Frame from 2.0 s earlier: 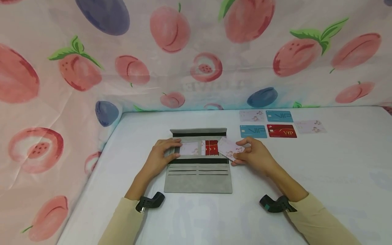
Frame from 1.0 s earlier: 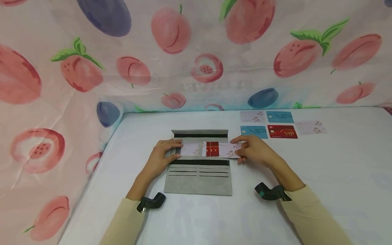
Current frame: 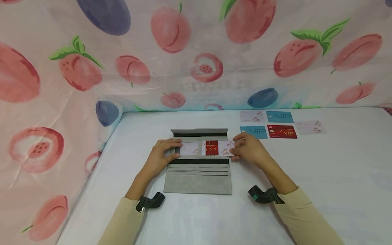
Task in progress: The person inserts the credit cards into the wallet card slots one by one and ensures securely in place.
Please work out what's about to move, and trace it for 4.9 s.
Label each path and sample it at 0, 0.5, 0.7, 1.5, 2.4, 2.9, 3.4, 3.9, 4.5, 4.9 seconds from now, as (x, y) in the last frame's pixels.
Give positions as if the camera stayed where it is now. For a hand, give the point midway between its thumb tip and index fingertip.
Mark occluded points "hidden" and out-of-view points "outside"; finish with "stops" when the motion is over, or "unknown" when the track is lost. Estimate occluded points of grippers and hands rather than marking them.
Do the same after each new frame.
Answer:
right hand: (233, 145) (231, 146) (230, 147) (227, 151) (222, 150) (221, 150) (221, 150) (221, 150) (235, 139) (256, 129)

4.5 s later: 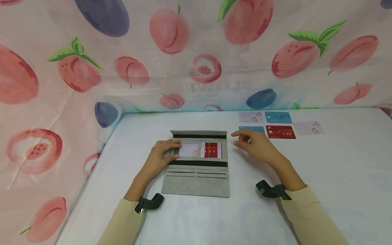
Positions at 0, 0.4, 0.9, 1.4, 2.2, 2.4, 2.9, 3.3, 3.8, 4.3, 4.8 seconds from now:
blue VIP card: (252, 129) (252, 129) (252, 129) (252, 132) (253, 131) (255, 130) (256, 129) (256, 131) (249, 137) (239, 144) (237, 147)
right hand: (234, 140) (254, 130) (261, 130) (261, 130) (259, 130) (260, 130) (261, 129) (262, 129) (254, 136) (244, 143) (242, 146)

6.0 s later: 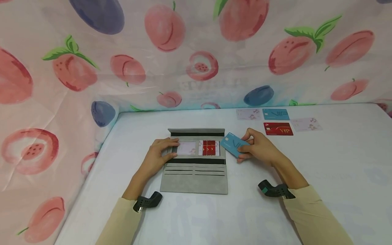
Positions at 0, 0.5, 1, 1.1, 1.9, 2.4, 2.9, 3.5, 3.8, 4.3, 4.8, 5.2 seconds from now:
blue VIP card: (235, 145) (232, 151) (232, 152) (232, 152) (231, 147) (230, 148) (229, 148) (228, 148) (227, 148) (224, 147) (224, 145) (223, 149)
right hand: (241, 145) (238, 151) (236, 150) (236, 150) (239, 143) (239, 144) (238, 145) (236, 149) (234, 149) (228, 146) stops

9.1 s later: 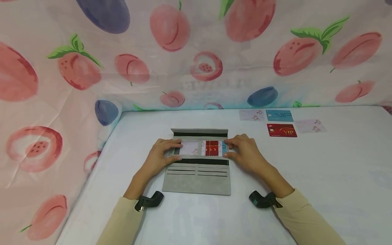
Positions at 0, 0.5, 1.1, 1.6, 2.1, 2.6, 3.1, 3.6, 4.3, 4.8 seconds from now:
red VIP card: (282, 130) (282, 130) (282, 130) (282, 130) (281, 129) (282, 129) (284, 128) (283, 128) (254, 125) (238, 130)
right hand: (225, 149) (225, 148) (265, 126) (291, 126) (288, 128) (287, 129) (288, 129) (291, 126) (263, 123) (247, 127)

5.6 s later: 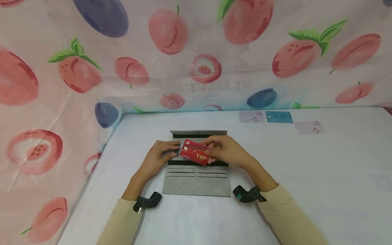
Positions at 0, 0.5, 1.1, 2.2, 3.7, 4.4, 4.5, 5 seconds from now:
red VIP card: (195, 152) (187, 162) (184, 165) (182, 171) (181, 173) stops
right hand: (204, 148) (194, 157) (192, 160) (189, 167) (189, 171) stops

